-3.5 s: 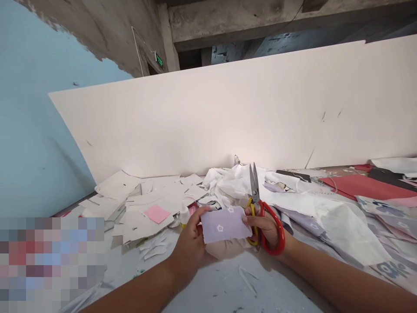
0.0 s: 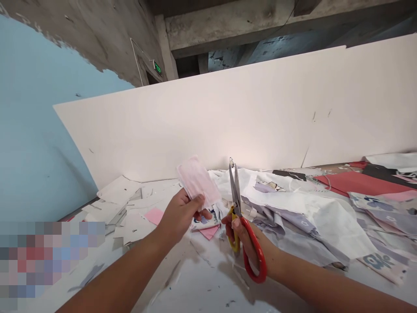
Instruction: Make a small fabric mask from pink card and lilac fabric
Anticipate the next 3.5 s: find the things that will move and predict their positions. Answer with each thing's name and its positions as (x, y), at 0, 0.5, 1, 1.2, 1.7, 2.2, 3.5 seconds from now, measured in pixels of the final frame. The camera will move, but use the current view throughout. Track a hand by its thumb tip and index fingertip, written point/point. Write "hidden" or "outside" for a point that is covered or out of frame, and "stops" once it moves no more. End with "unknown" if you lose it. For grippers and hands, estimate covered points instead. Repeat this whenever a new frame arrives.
pink card with lilac floral fabric: (198, 183) (204, 168) (207, 170) (209, 173) (212, 174) (212, 175) (209, 173)
left hand: (204, 194)/(205, 196) (207, 182)/(205, 187) (208, 185)/(206, 191) (210, 186)/(208, 193) (213, 188)/(211, 193) (214, 190)/(213, 195) (211, 187)/(208, 194)
right hand: (232, 218)/(229, 234) (230, 230)/(228, 231) (237, 228)/(226, 234) (236, 225)/(225, 235) (235, 223)/(230, 237) (234, 221)/(236, 240) (231, 219)/(242, 244)

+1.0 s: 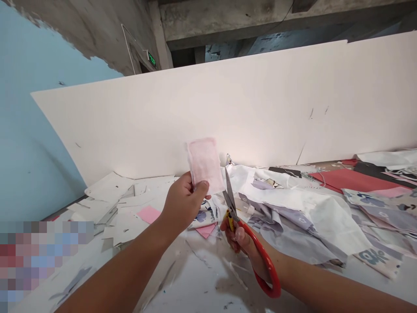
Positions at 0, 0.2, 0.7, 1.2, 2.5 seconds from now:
left hand: (206, 181)/(203, 189) (207, 183)/(205, 191) (211, 185)/(209, 191) (213, 187)/(211, 192) (209, 184)/(206, 191)
right hand: (238, 228)/(225, 234) (236, 225)/(223, 234) (234, 222)/(228, 237) (233, 220)/(236, 240) (231, 219)/(241, 244)

